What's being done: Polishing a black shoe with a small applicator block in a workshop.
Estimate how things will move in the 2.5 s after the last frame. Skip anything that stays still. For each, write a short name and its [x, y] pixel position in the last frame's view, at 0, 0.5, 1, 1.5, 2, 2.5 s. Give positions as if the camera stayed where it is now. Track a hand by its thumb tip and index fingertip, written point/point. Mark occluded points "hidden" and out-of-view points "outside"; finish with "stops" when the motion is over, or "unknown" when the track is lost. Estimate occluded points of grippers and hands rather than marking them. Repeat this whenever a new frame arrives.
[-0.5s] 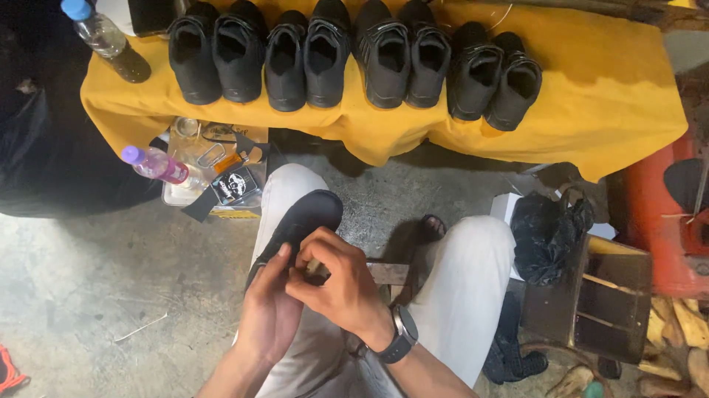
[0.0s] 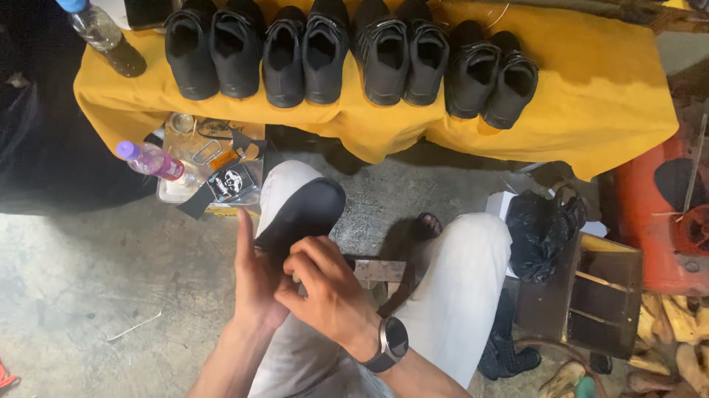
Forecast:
black shoe with open straps: [297, 221] [282, 266] [283, 257] [274, 274] [266, 274] [257, 287]
small beige applicator block: [345, 242] [377, 217] [349, 226] [336, 247] [343, 251] [328, 253]
left hand: [238, 213]/[299, 218] [296, 282]/[299, 269] [261, 257]/[295, 259] [221, 260]/[270, 259] [213, 259]/[261, 262] [191, 272]/[246, 273]
right hand: [288, 277]/[293, 278] [370, 231]/[375, 199] [358, 234]/[350, 221] [343, 251]/[332, 237] [352, 250]/[338, 241] [340, 252]/[323, 244]

